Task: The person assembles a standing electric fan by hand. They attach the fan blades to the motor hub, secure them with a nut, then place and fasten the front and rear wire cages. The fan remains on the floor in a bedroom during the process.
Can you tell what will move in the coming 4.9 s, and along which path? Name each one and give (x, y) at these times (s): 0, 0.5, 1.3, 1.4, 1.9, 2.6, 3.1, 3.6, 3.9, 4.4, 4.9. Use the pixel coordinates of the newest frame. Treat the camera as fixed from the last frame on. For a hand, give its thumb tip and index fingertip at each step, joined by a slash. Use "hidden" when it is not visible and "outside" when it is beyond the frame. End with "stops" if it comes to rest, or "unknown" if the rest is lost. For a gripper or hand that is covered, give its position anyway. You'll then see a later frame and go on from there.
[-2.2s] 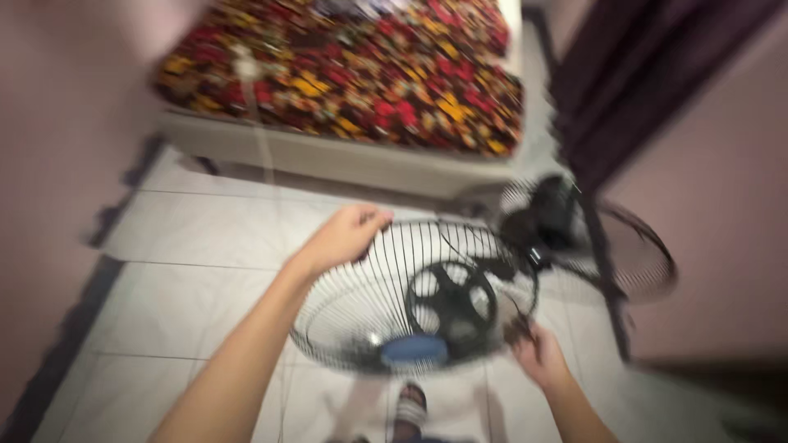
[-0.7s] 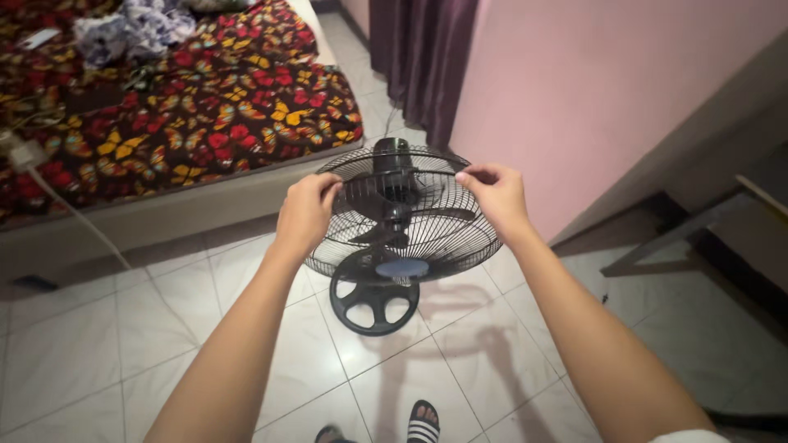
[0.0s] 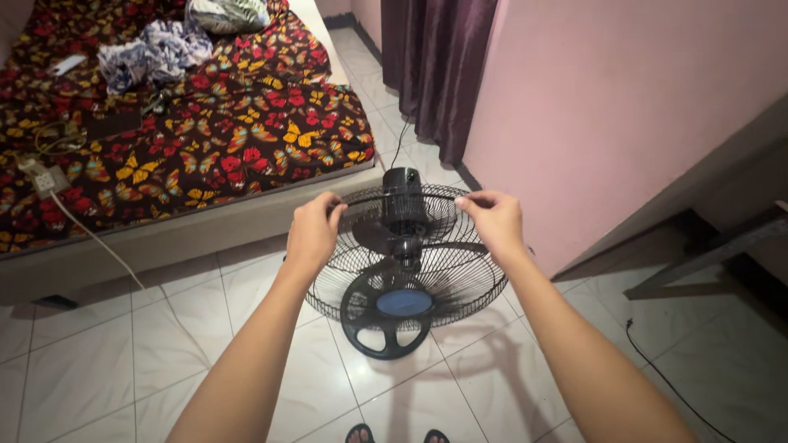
black wire front fan cage with blue badge: (404, 262) (406, 266) (407, 263) (406, 264) (407, 265) (411, 269) (431, 287) (440, 300) (452, 273) (412, 268) (410, 281)
left hand: (343, 205)/(338, 204) (347, 204)/(335, 204) (349, 206)/(338, 201) (351, 207)/(339, 204) (354, 203)/(345, 201) (353, 198)/(344, 195) (347, 234)/(352, 253) (451, 249)/(455, 244) (456, 242)/(450, 252) (412, 221)/(388, 243) (298, 204)/(313, 244)
right hand: (459, 202)/(466, 199) (459, 201)/(469, 198) (463, 205)/(494, 195) (462, 208)/(491, 195) (466, 205)/(482, 200) (471, 199)/(480, 198) (407, 238)/(410, 234) (358, 281)/(356, 262) (359, 304)/(354, 286) (549, 253)/(542, 246) (522, 235)/(513, 239)

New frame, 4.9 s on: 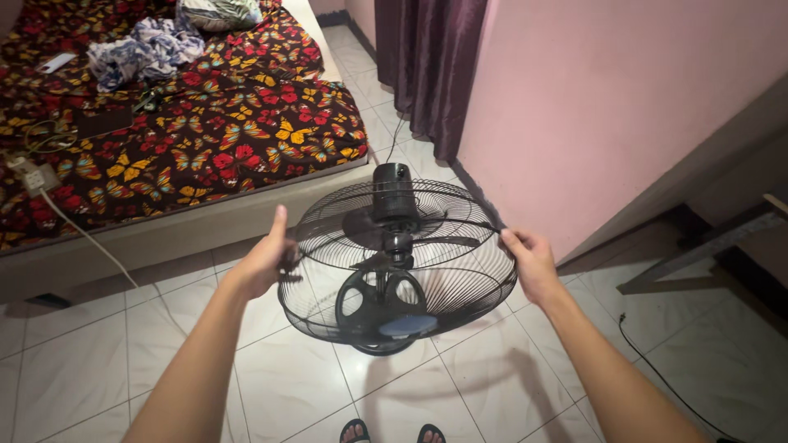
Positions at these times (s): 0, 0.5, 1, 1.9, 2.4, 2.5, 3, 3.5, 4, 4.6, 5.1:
black wire front fan cage with blue badge: (398, 283) (403, 281) (402, 262) (398, 281) (398, 275) (398, 275) (398, 263) (400, 263) (401, 259) stops
left hand: (282, 212)/(299, 251) (362, 226)/(365, 223) (353, 209)/(344, 205) (344, 215)/(318, 215) (342, 217)/(325, 215) (343, 217)/(326, 215) (349, 217)/(332, 216) (348, 223)/(332, 223) (334, 228)/(338, 220) stops
right hand: (505, 233)/(497, 237) (454, 212)/(453, 221) (442, 200)/(450, 198) (428, 203)/(456, 189) (428, 207)/(457, 190) (428, 207)/(457, 189) (435, 209)/(459, 190) (448, 214)/(462, 206) (457, 209)/(459, 204) stops

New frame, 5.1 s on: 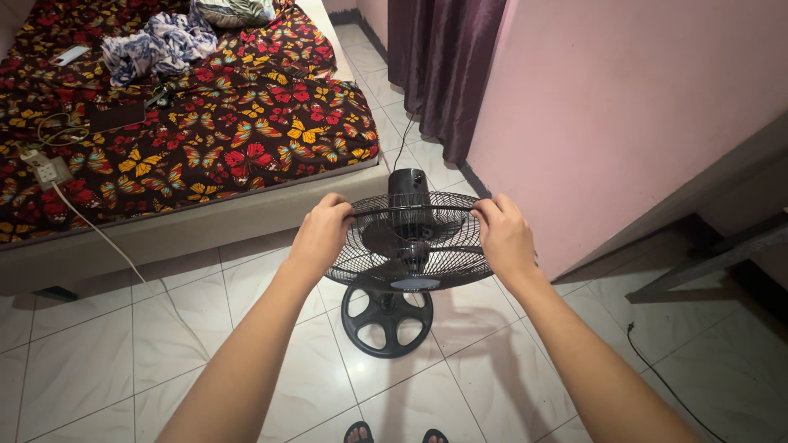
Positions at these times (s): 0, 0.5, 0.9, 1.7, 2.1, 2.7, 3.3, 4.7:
black wire front fan cage with blue badge: (414, 253) (405, 252) (389, 256) (403, 255) (405, 256) stops
black standing fan: (410, 247) (396, 243) (390, 242) (411, 238) (412, 239) (411, 241) stops
left hand: (351, 217)/(351, 213) (370, 224)/(352, 181) (418, 265)/(424, 199) (414, 249)/(427, 182) (420, 252)/(431, 185) stops
right hand: (474, 210)/(476, 207) (467, 210)/(470, 208) (453, 217)/(457, 214) (489, 237)/(510, 225) stops

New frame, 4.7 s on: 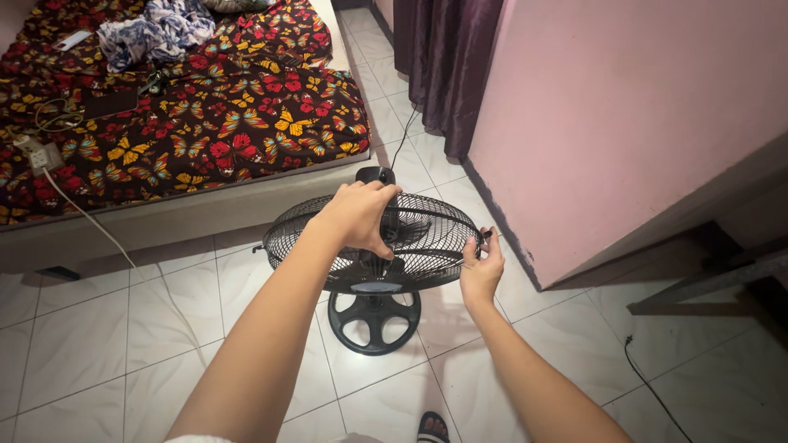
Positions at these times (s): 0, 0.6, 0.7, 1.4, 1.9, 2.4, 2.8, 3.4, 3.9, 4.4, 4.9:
black wire front fan cage with blue badge: (374, 266) (375, 267) (375, 267) (375, 267) (379, 268) (378, 267) (376, 265) (380, 261) (382, 251) (388, 246) (388, 246)
black standing fan: (374, 249) (375, 250) (375, 250) (375, 248) (379, 251) (377, 250) (375, 248) (381, 245) (374, 237) (377, 230) (378, 229)
left hand: (386, 261)/(397, 189) (386, 260)/(395, 190) (386, 261)/(396, 190) (388, 261)/(394, 191) (393, 259)/(399, 191) (390, 260)/(398, 186) (392, 258)/(399, 189) (404, 249)/(404, 174) (288, 258)/(288, 239) (306, 240)/(305, 225) (308, 240)/(297, 215)
right hand: (468, 238)/(488, 228) (468, 238)/(487, 227) (468, 238)/(487, 226) (468, 238)/(484, 225) (477, 238)/(487, 214) (484, 240)/(488, 231) (479, 248)/(486, 229) (433, 220)/(444, 191) (334, 212)/(360, 180) (329, 193)/(351, 177) (329, 193)/(351, 176)

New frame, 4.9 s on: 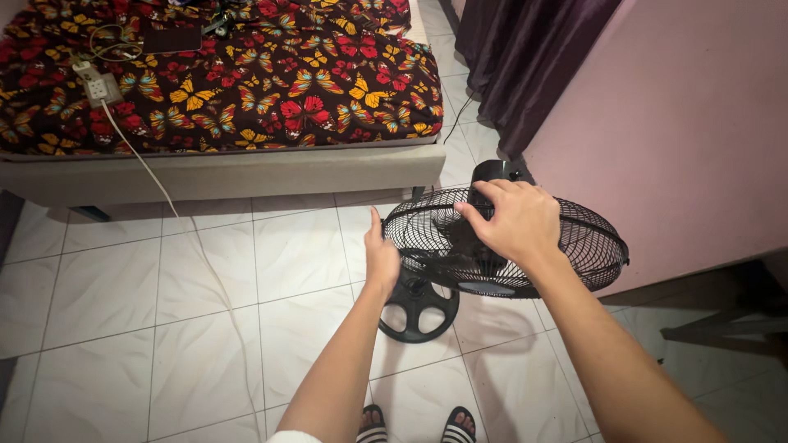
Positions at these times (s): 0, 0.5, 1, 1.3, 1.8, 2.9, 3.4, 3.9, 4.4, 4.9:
black wire front fan cage with blue badge: (499, 267) (497, 266) (497, 269) (501, 270) (490, 269) (408, 282) (426, 292) (430, 289) (429, 288) (410, 252)
black standing fan: (488, 246) (488, 245) (488, 247) (491, 248) (480, 250) (426, 255) (435, 261) (440, 258) (437, 261) (421, 224)
left hand: (387, 243)/(373, 212) (367, 223)/(386, 218) (361, 224)/(378, 222) (369, 229)/(364, 217) (353, 230)/(368, 226) (528, 304)/(536, 246) (546, 310)/(551, 251) (542, 301)/(550, 245) (547, 301)/(554, 248) (537, 281)/(536, 237)
right hand: (458, 207)/(480, 189) (458, 206)/(480, 188) (452, 206)/(477, 189) (454, 208)/(479, 192) (448, 211)/(471, 192) (513, 290)/(494, 294) (503, 283)/(484, 276) (503, 277)/(486, 270) (490, 278)/(477, 273) (485, 267)/(478, 261)

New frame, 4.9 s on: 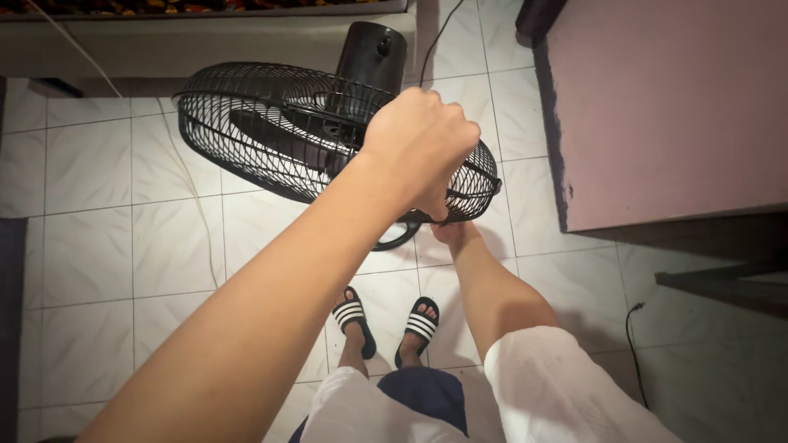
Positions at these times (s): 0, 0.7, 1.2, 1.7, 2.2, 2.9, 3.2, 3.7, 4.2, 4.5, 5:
black wire front fan cage with blue badge: (332, 166) (326, 165) (329, 167) (323, 169) (314, 174) (330, 171) (303, 187) (303, 187) hidden hidden hidden
black standing fan: (351, 133) (346, 139) (351, 147) (345, 146) (337, 150) (355, 151) (350, 171) (350, 171) hidden hidden hidden
left hand: (431, 214)/(437, 157) (422, 215)/(435, 150) (418, 214)/(443, 147) (413, 214)/(436, 146) (408, 215)/(429, 145) (448, 214)/(436, 140) (511, 180)/(492, 156) (636, 311)/(645, 299) outside outside outside
right hand: (449, 191)/(441, 184) (444, 187)/(430, 182) (457, 186)/(437, 174) (454, 182)/(435, 175) (449, 184)/(429, 169) (465, 195)/(442, 190) (530, 207)/(515, 194) outside/(760, 422) outside outside outside

